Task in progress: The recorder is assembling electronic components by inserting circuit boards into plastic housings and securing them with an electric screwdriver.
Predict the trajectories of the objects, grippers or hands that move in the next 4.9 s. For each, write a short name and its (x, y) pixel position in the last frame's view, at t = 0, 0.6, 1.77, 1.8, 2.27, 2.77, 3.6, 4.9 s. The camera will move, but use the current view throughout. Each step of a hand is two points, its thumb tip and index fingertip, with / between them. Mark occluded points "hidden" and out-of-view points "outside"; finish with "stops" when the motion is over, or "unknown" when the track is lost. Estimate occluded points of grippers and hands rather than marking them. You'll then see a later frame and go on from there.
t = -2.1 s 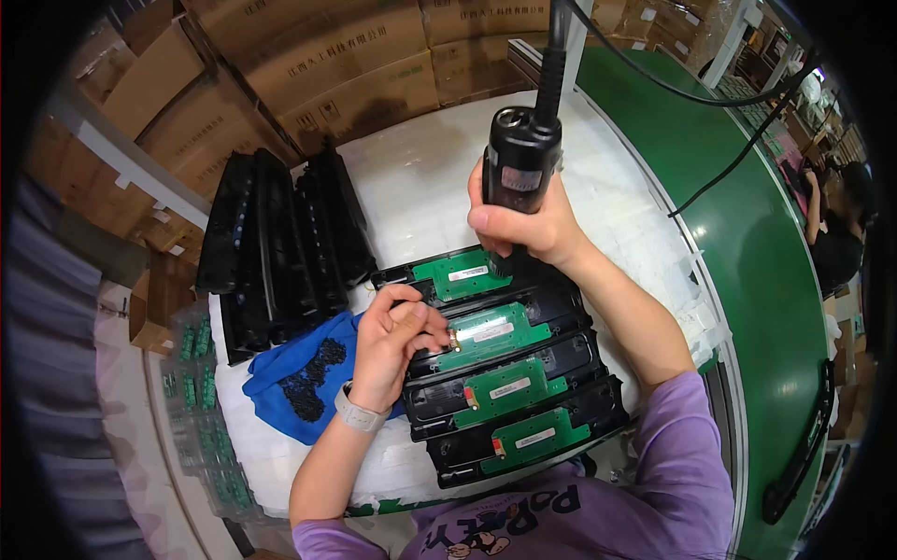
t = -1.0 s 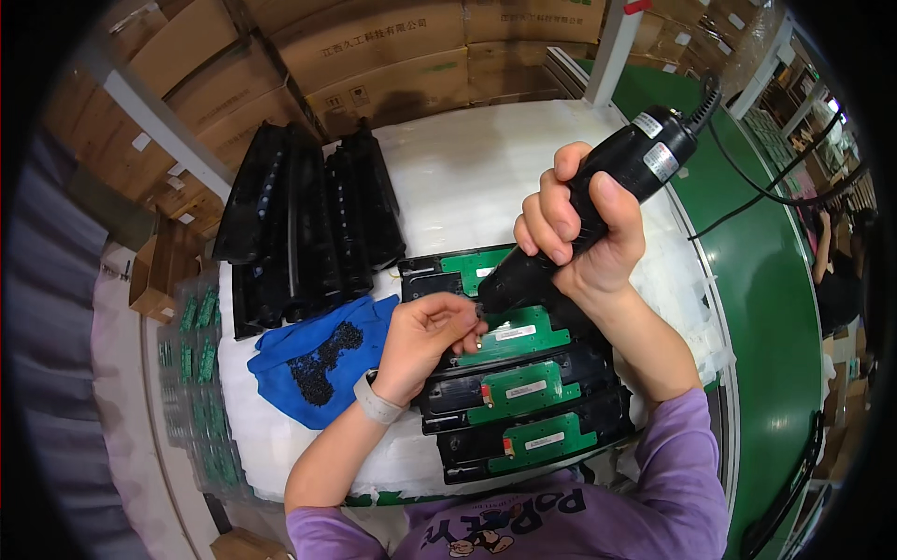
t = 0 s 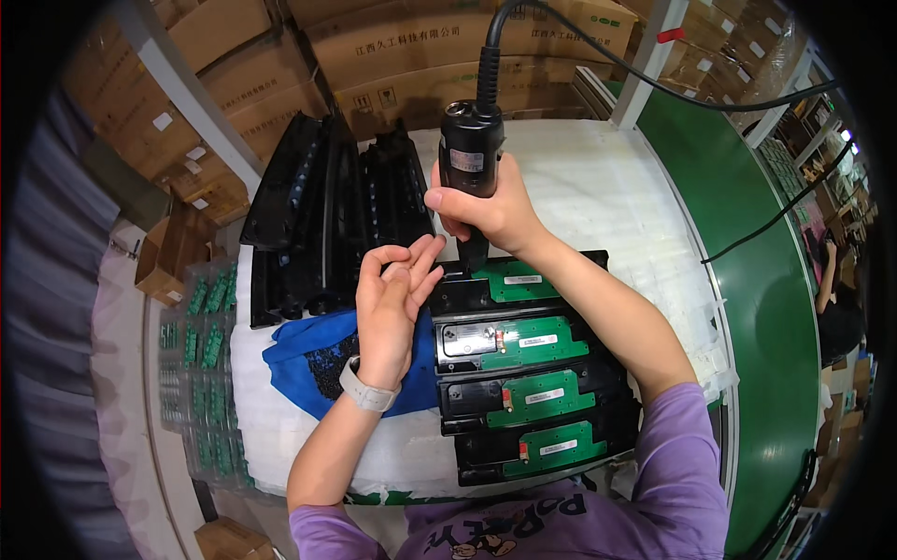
black electric screwdriver: (469, 175) (630, 258) (640, 266) (641, 265) (643, 269) (621, 249) (542, 263) (616, 312)
blue cloth holding screws: (336, 364) (336, 364) (336, 364) (336, 364) (336, 364) (336, 364) (336, 364) (360, 363)
left hand: (405, 261)/(411, 249) (456, 280)/(496, 285) (505, 323)/(510, 329) (506, 322)/(512, 331) (488, 309)/(498, 320) (467, 334)/(461, 314) (359, 348)/(353, 352) (312, 347)/(307, 341)
right hand: (430, 197)/(448, 201) (653, 261)/(607, 225) (687, 238)/(653, 214) (689, 238)/(654, 214) (693, 237)/(656, 214) (637, 215)/(598, 209) (487, 310)/(500, 288) (572, 363)/(559, 309)

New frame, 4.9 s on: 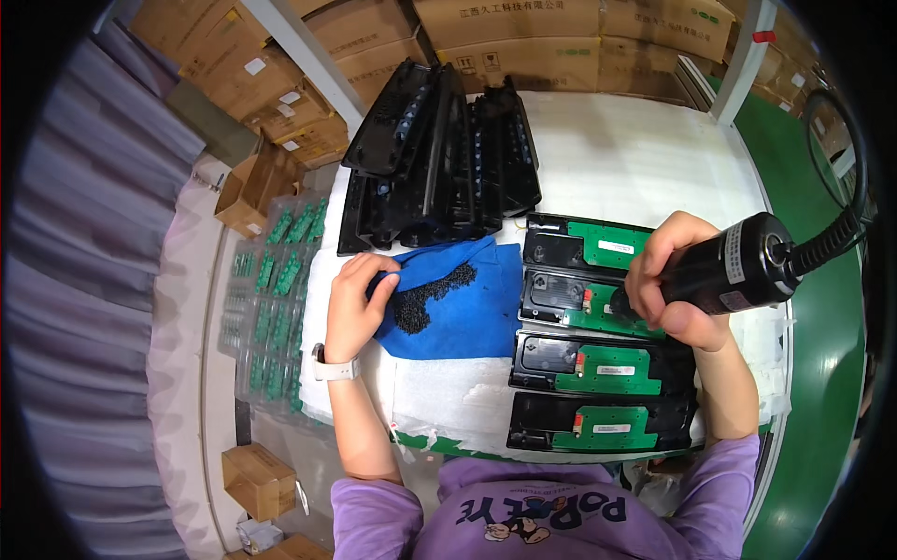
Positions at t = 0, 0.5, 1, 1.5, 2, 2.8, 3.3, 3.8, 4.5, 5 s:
black electric screwdriver: (708, 276) (698, 272) (691, 275) (686, 282) (683, 286) (678, 289) stops
left hand: (396, 277)/(392, 271) (393, 283)/(383, 255) (390, 261)/(378, 262) (405, 242)/(405, 250) (375, 256)/(372, 263) (367, 292)/(365, 289) (373, 283)/(368, 280) (383, 281)/(381, 280) (401, 279)/(398, 280) (390, 276)/(392, 273)
right hand: (661, 319)/(655, 265) (643, 316)/(642, 266) (632, 319)/(637, 267) (621, 329)/(628, 279) (614, 337)/(622, 288) (614, 339)/(619, 287) (608, 339)/(614, 290) (608, 344)/(614, 294) stops

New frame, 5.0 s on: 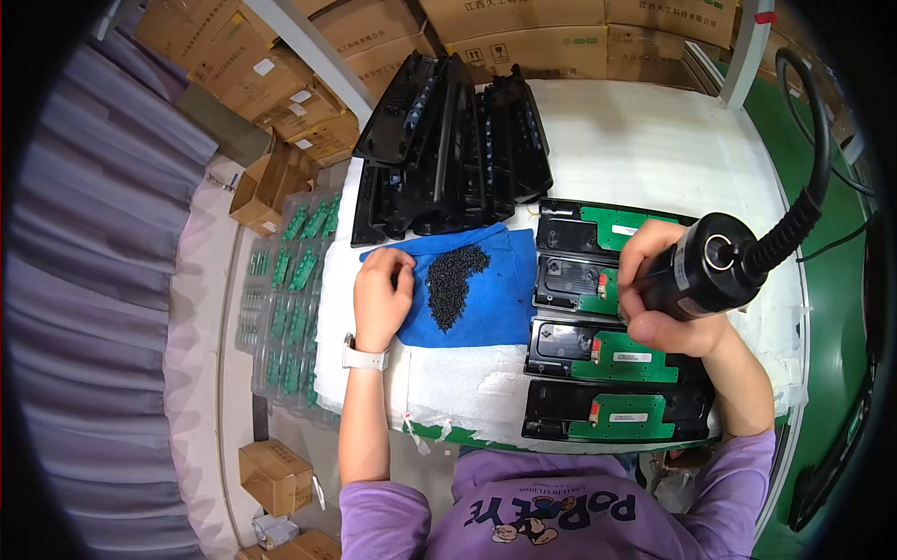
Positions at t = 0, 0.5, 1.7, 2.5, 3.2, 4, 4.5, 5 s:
black electric screwdriver: (692, 274) (691, 277) (803, 227) (775, 235) (766, 239) (744, 216) (702, 252) (726, 232)
small handful of black screws: hidden hidden hidden (605, 292) (576, 294) (534, 267) stops
left hand: (403, 267)/(404, 264) (402, 257)/(398, 257) (484, 237)/(501, 234) (596, 289)/(607, 294) (600, 295)/(608, 297) (571, 264)/(579, 268) (567, 258)/(575, 253) (570, 258)/(577, 254)
right hand: (620, 331)/(628, 277) (625, 335)/(628, 276) (756, 258)/(734, 197) (838, 255)/(779, 184) (822, 257)/(759, 191) (734, 231)/(694, 200) (628, 282)/(640, 241) (668, 261)/(666, 226)

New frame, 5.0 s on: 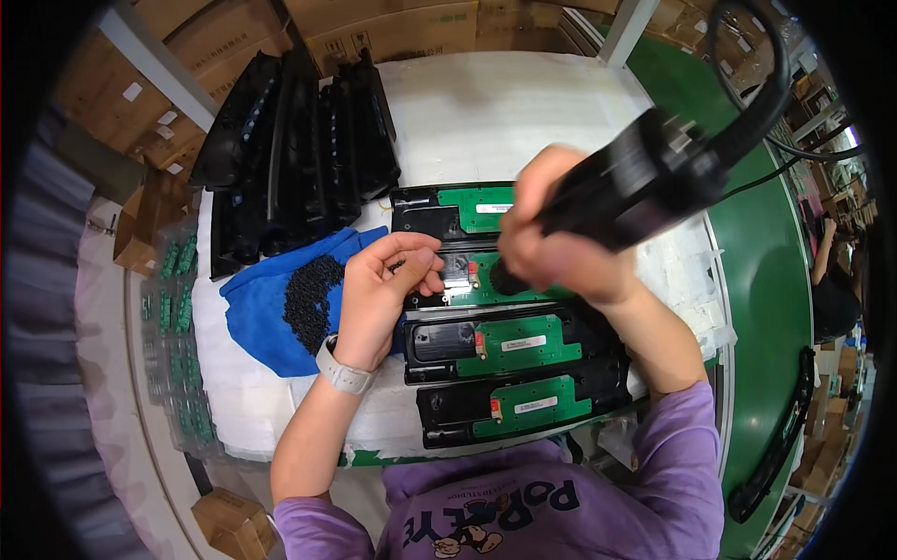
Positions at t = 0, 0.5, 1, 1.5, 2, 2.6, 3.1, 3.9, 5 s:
black electric screwdriver: (614, 199) (640, 193) (631, 235) (656, 211) (676, 209) (656, 213) (621, 194) (585, 330) (697, 235)
small handful of black screws: (397, 265) (432, 291) (442, 298) (453, 304) (440, 300) (440, 308) (426, 294) hidden hidden
left hand: (432, 251)/(440, 245) (470, 292)/(477, 283) (433, 257)/(450, 256) (484, 298)/(502, 298) (487, 305)/(491, 299) (489, 313)/(485, 307) (479, 300)/(472, 295) (412, 238)/(430, 242) (473, 285)/(485, 288)
right hand: (538, 247)/(532, 203) (693, 154)/(646, 129) (570, 290)/(556, 225) (714, 219)/(644, 169) (736, 214)/(673, 160) (679, 212)/(617, 169) (650, 130)/(615, 126) (495, 369)/(513, 339) (760, 259)/(704, 188)

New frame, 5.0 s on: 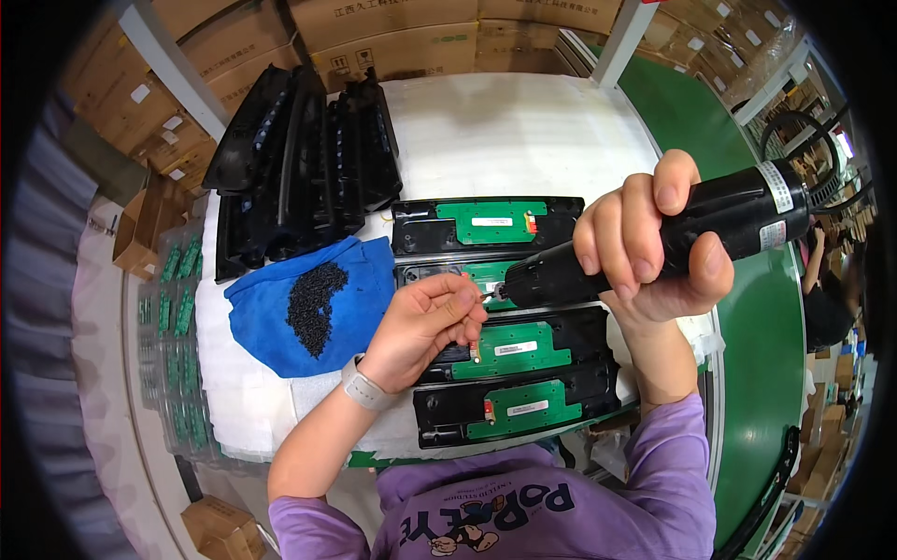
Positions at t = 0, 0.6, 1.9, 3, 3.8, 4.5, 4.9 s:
black electric screwdriver: (666, 235) (638, 215) (575, 192) (652, 212) (621, 182) (600, 197) (660, 217)
left hand: (469, 291)/(479, 295) (483, 306)/(486, 312) (422, 255)/(439, 254) (471, 291)/(477, 301) (408, 252)/(425, 248) (430, 256)/(437, 264) (470, 291)/(472, 304)
right hand: (725, 253)/(672, 194) (670, 189)/(626, 164) (504, 224)/(520, 205) (687, 196)/(643, 165) (572, 195)/(570, 176) (543, 221)/(552, 203) (688, 209)/(647, 175)

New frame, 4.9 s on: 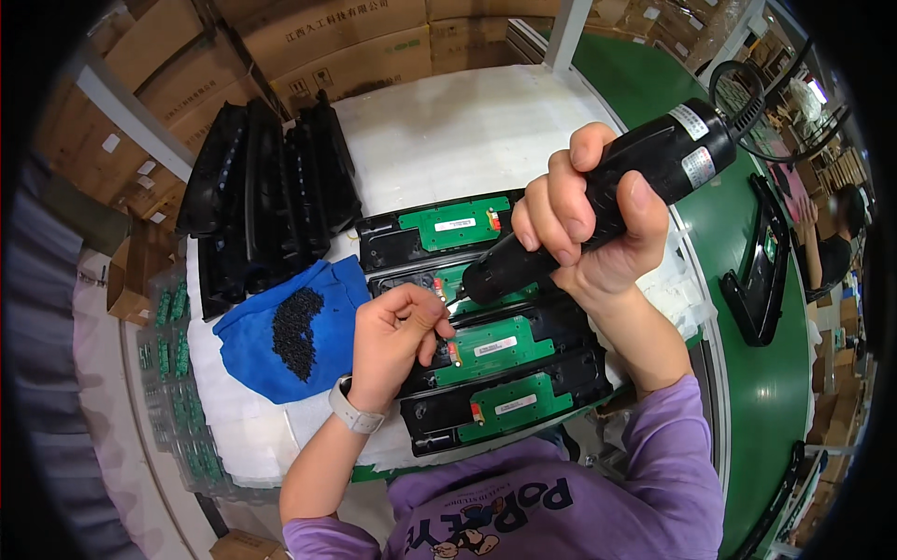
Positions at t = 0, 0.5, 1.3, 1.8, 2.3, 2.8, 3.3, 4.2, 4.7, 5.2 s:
black electric screwdriver: (605, 196) (597, 201) (607, 225) (571, 230) (641, 229) (652, 264) (644, 274) (590, 291) (642, 259) (638, 260)
small handful of black screws: (404, 314) (411, 316) hidden hidden hidden hidden hidden hidden hidden (423, 320)
left hand: (438, 298)/(443, 310) (451, 316)/(450, 315) (380, 271)/(392, 261) (380, 262)/(398, 262) (418, 284)/(430, 294) (448, 307)/(457, 317) (458, 314)/(469, 327) (387, 265)/(403, 271) (429, 291)/(437, 293) (461, 319)/(462, 322)
right hand: (634, 182)/(585, 154) (632, 172)/(584, 157) (540, 263)/(541, 227) (493, 265)/(508, 237) (638, 255)/(596, 209) (693, 276)/(647, 218) (688, 299)/(630, 240) (509, 323)/(527, 296) (655, 280)/(618, 235) (698, 249)/(649, 217)

